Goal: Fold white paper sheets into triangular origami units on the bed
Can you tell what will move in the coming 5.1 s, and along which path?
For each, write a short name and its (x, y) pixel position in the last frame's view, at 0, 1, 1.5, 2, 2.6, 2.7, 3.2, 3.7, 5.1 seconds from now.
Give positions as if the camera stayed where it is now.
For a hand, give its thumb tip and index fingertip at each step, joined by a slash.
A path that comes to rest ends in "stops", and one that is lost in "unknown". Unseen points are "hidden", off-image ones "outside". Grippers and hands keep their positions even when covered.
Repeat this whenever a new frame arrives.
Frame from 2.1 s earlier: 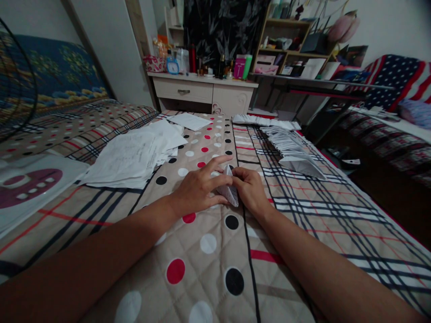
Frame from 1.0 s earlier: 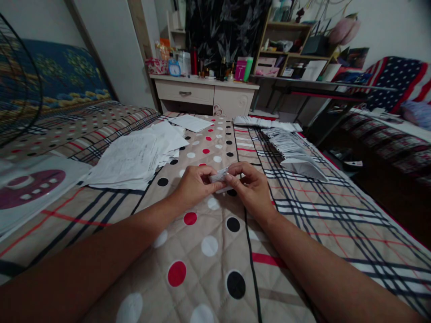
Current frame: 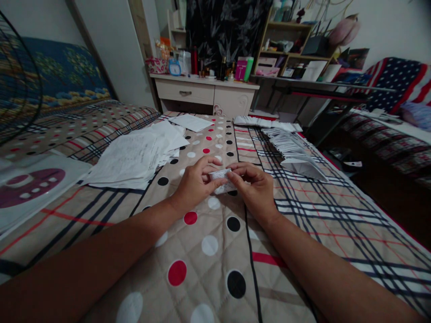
folded white paper origami piece: (221, 177) (217, 192) (222, 175) (215, 187) (208, 182) (209, 181) (224, 163) (224, 168) (222, 177)
left hand: (229, 182)/(221, 165) (224, 184)/(222, 184) (225, 173)/(219, 170) (225, 172)/(213, 184) (212, 153)/(200, 173) (213, 154)/(201, 173) (203, 152)/(202, 173) (218, 162)/(215, 185) (219, 175)/(220, 176)
right hand: (229, 173)/(229, 177) (222, 184)/(225, 191) (232, 173)/(235, 184) (220, 184)/(231, 194) (212, 191)/(224, 202) (214, 193)/(225, 203) (230, 174)/(231, 189) (220, 183)/(226, 195) (226, 178)/(222, 177)

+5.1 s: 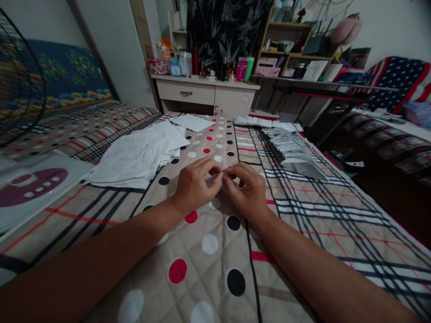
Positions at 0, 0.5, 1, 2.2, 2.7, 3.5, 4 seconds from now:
folded white paper origami piece: (222, 177) (224, 178) (221, 180) (226, 188) (225, 178) stops
left hand: (220, 175)/(221, 175) (219, 176)/(221, 177) (216, 180)/(218, 178) (225, 201)/(223, 188) (220, 188)/(218, 181) (217, 182)/(219, 176) (222, 184)/(221, 182)
right hand: (226, 177)/(222, 176) (231, 178)/(225, 177) (227, 181)/(221, 181) (238, 179)/(232, 185) (237, 183)/(227, 174) (225, 186)/(233, 187) (224, 185)/(233, 188)

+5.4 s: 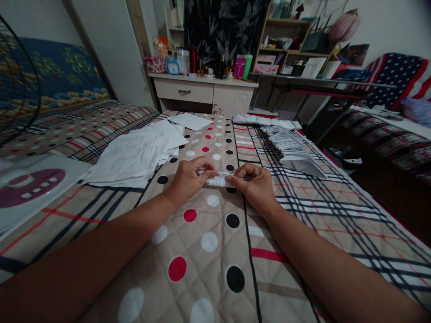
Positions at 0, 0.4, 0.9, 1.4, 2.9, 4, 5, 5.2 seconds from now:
folded white paper origami piece: (218, 179) (221, 171) (221, 167) (219, 171) (215, 170) (215, 170) (222, 169) (222, 171)
left hand: (218, 171)/(214, 173) (223, 180)/(216, 159) (223, 170)/(221, 165) (222, 170)/(216, 176) (222, 170)/(215, 168) (207, 156)/(209, 172) (197, 154)/(203, 168) (205, 154)/(207, 156)
right hand: (227, 177)/(236, 182) (232, 172)/(243, 177) (227, 173)/(240, 179) (225, 175)/(236, 183) (224, 176)/(231, 177) (232, 167)/(229, 175) (228, 172)/(224, 170) (227, 172)/(224, 172)

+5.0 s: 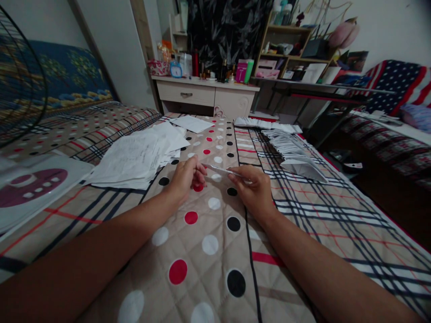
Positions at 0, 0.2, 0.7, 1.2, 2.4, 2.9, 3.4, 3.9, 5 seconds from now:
folded white paper origami piece: (223, 172) (223, 174) (220, 182) (222, 177) (226, 174) (229, 174) (244, 172) (321, 168) (310, 163)
left hand: (199, 157)/(205, 171) (207, 157)/(209, 159) (219, 172)/(219, 182) (224, 188)/(225, 166) (211, 177)/(216, 173) (213, 180)/(218, 177) (221, 183)/(218, 170) (218, 182)/(219, 178) (217, 181)/(220, 178)
right hand: (229, 175)/(225, 173) (229, 175)/(225, 175) (228, 176)/(227, 185) (232, 169)/(242, 185) (239, 174)/(236, 175) (237, 178)/(233, 179) (261, 177)/(257, 177) (319, 174)/(320, 175) (315, 169)/(315, 164)

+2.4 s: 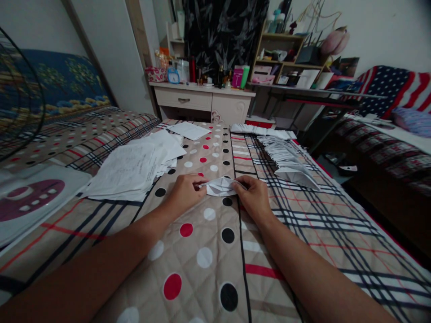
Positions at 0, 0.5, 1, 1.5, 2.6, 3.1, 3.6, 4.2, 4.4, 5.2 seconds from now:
folded white paper origami piece: (220, 187) (223, 186) (237, 184) (312, 179) (302, 172) (294, 163) stops
creased white paper sheet: (124, 170) (124, 170) (124, 170) (124, 170) (124, 170) (124, 170) (124, 170) (124, 170) (124, 170) (136, 174)
left hand: (207, 187)/(211, 183) (209, 189)/(214, 187) (217, 193)/(214, 179) (214, 191)/(215, 187) (213, 190)/(216, 187) (213, 191)/(215, 186) (213, 189)/(216, 186) (181, 171)/(182, 166) (155, 167)/(146, 151) (138, 166)/(139, 164)
right hand: (234, 183)/(231, 184) (232, 187)/(229, 189) (256, 187)/(252, 187) (312, 183)/(313, 184) (308, 177)/(308, 172) (284, 181)/(281, 173) (277, 181)/(273, 175) (224, 190)/(218, 186) stops

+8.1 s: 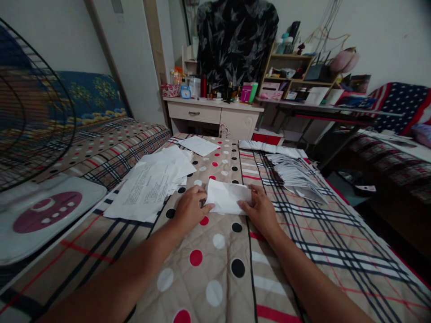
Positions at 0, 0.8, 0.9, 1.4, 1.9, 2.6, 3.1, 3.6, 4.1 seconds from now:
creased white paper sheet: (228, 197) (226, 201) (226, 202) (227, 205) (229, 207) stops
left hand: (212, 204)/(208, 206) (212, 196)/(209, 201) (209, 193)/(206, 201) (208, 194)/(203, 202) (209, 195)/(206, 200) (206, 192)/(205, 194) (206, 192)/(203, 196) stops
right hand: (241, 200)/(244, 201) (246, 195)/(241, 197) (245, 196)/(241, 199) (251, 194)/(249, 198) (251, 194)/(255, 201) stops

